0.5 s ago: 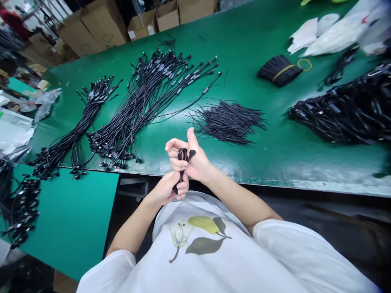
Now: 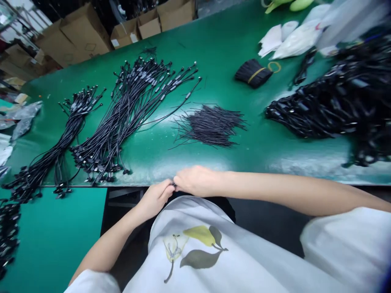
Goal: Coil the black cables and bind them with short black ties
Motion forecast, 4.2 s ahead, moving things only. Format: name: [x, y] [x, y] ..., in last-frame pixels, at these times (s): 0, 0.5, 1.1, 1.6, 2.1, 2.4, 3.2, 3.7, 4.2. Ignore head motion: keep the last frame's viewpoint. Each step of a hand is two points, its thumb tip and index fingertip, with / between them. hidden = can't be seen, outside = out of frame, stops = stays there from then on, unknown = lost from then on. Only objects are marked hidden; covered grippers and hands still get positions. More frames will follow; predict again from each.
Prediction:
black cable with connectors: [173, 184] [172, 174] [171, 163] [175, 162] [182, 164] [180, 161] [166, 163] [162, 172] [165, 157]
short black twist tie: hidden hidden hidden hidden hidden [175, 164] [167, 169] [162, 172] [166, 159]
left hand: [174, 185]/[172, 194] [184, 185]/[181, 196] [171, 166]/[174, 172] [176, 165]/[179, 170] [182, 166]/[185, 161] [179, 166]/[184, 167] [165, 163]/[170, 165] [162, 165]/[171, 169] [163, 169]/[167, 157]
right hand: [175, 188]/[179, 185] [186, 188]/[189, 190] [220, 108]/[218, 110] [230, 112]/[227, 115] [209, 136]/[207, 139] [183, 172]/[179, 173] [169, 167]/[174, 169] [168, 169]/[172, 172] [167, 161]/[173, 168]

